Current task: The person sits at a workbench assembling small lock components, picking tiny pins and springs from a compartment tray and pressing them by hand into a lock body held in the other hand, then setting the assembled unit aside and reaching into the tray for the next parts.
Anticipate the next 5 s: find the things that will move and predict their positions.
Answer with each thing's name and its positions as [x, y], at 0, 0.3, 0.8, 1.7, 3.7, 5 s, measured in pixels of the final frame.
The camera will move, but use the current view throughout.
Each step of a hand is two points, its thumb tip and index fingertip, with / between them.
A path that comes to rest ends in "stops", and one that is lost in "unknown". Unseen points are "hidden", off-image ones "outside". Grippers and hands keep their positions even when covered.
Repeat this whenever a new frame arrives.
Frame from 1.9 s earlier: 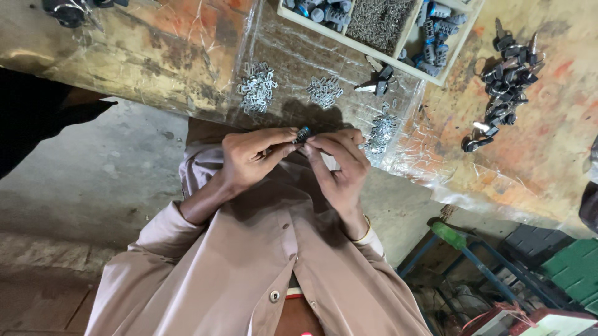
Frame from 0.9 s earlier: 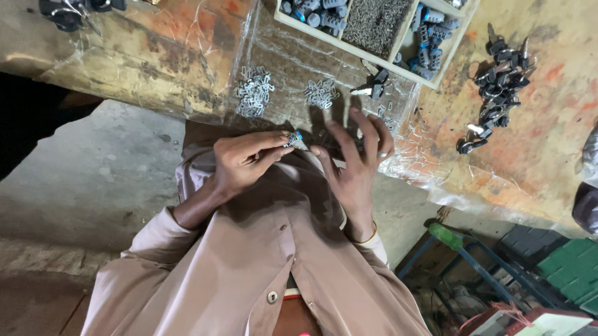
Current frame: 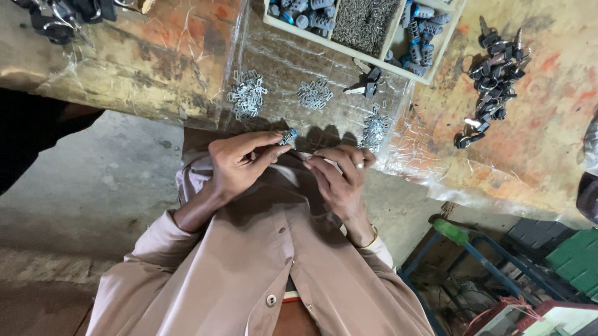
grey lock cylinder with blue ring: [289, 137] [290, 137] [298, 148] [311, 150] hidden hidden
pair of black-headed keys: [369, 82] [369, 82] [369, 82] [343, 150] hidden hidden
left hand: [280, 149]/[276, 136] [282, 148]/[278, 135] [284, 158]/[285, 150] [302, 153]/[302, 143] [287, 173]/[281, 158] [391, 47]/[395, 42]
right hand: [307, 163]/[310, 158] [296, 152]/[299, 144] [293, 162]/[305, 143] [343, 159]/[358, 147] outside [392, 111]/[414, 101]

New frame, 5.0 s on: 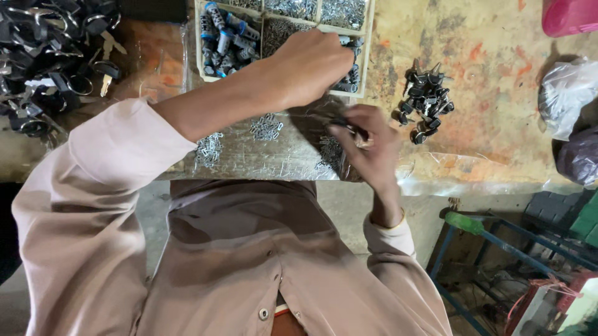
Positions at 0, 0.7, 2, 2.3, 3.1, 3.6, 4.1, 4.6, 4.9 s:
pair of black-headed keys: [338, 119] [312, 103] stops
left hand: [319, 77]/[321, 72] [270, 59]/[270, 36] [269, 53]/[268, 34] [271, 57]/[267, 37] [270, 56]/[265, 40] [267, 53]/[264, 37] [269, 55]/[265, 38] [272, 57]/[267, 38] [272, 56]/[264, 42]
right hand: [335, 129]/[350, 117] [297, 68]/[301, 57] [302, 27]/[308, 21] [289, 43]/[287, 36] [285, 52]/[278, 43] [294, 58]/[294, 46] [296, 52]/[302, 44] [286, 51]/[285, 42] [281, 52]/[277, 43]

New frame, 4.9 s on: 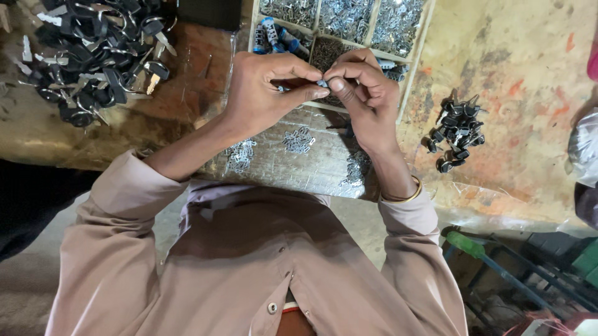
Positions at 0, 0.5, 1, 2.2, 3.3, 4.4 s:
grey lock cylinder with blue ring: [322, 83] [329, 79] [328, 78] [329, 81] [324, 80] [283, 190]
left hand: [321, 87]/[316, 74] [320, 85]/[319, 71] [319, 83]/[318, 72] [319, 86]/[318, 74] [317, 83]/[312, 72] [275, 197]/[275, 186]
right hand: [329, 83]/[328, 76] [340, 77]/[339, 69] [338, 78]/[337, 70] [340, 73]/[345, 72] [320, 164]/[329, 148] [307, 195]/[304, 188]

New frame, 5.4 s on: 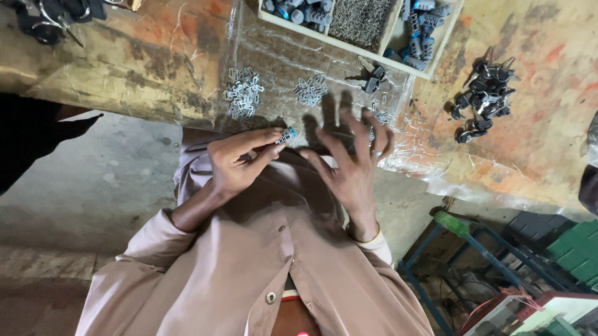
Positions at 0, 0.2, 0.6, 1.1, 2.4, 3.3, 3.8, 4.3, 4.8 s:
right hand: [306, 153]/[322, 135] [317, 161]/[316, 156] [301, 148]/[302, 142] [295, 147]/[307, 138] [315, 151]/[325, 150] [300, 151]/[301, 141] [307, 155]/[323, 132] [308, 152]/[310, 147] [301, 157]/[305, 144]

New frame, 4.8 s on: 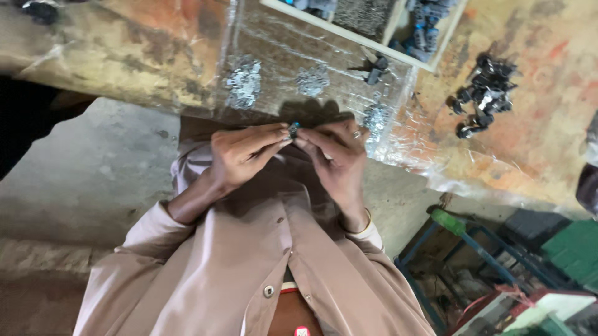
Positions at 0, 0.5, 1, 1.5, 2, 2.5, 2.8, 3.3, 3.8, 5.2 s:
grey lock cylinder with blue ring: [293, 130] [292, 130] [292, 130] [293, 129] [296, 129] [293, 129] [293, 128] [299, 132] [299, 148] hidden
left hand: [283, 139]/[283, 130] [281, 140]/[281, 126] [283, 139]/[280, 125] [284, 139]/[283, 124] [284, 139]/[285, 129] [285, 140]/[283, 125] [285, 139]/[284, 124] [283, 143]/[287, 136] [300, 153]/[303, 138] [301, 139]/[299, 125]
right hand: [300, 146]/[305, 132] [330, 142]/[358, 112] [328, 160]/[326, 152] [303, 145]/[306, 138] [294, 147]/[299, 132] [315, 156]/[321, 154] [305, 142]/[310, 135] [295, 143]/[313, 119] [371, 83]/[386, 64] outside

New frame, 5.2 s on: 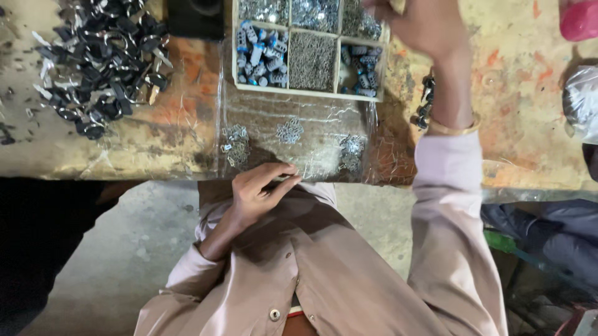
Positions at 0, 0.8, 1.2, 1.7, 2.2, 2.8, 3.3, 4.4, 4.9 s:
grey lock cylinder with blue ring: hidden hidden hidden [341, 53] [307, 56] [307, 45] [311, 51] stops
pair of black-headed keys: hidden hidden [455, 129] [339, 113] [339, 106] stops
left hand: [295, 177]/[290, 166] [334, 106]/[337, 88] [365, 86]/[367, 83] [350, 52]/[344, 42] [302, 66]/[305, 48] [302, 58]/[302, 36] [306, 64]/[303, 47] stops
right hand: [375, 10]/[375, 11] [423, 133]/[424, 128] [452, 122]/[457, 129] [339, 121]/[345, 110] [323, 70]/[327, 62] [325, 47]/[331, 43] [320, 48]/[323, 44] [318, 47]/[323, 41] [322, 53]/[325, 43]

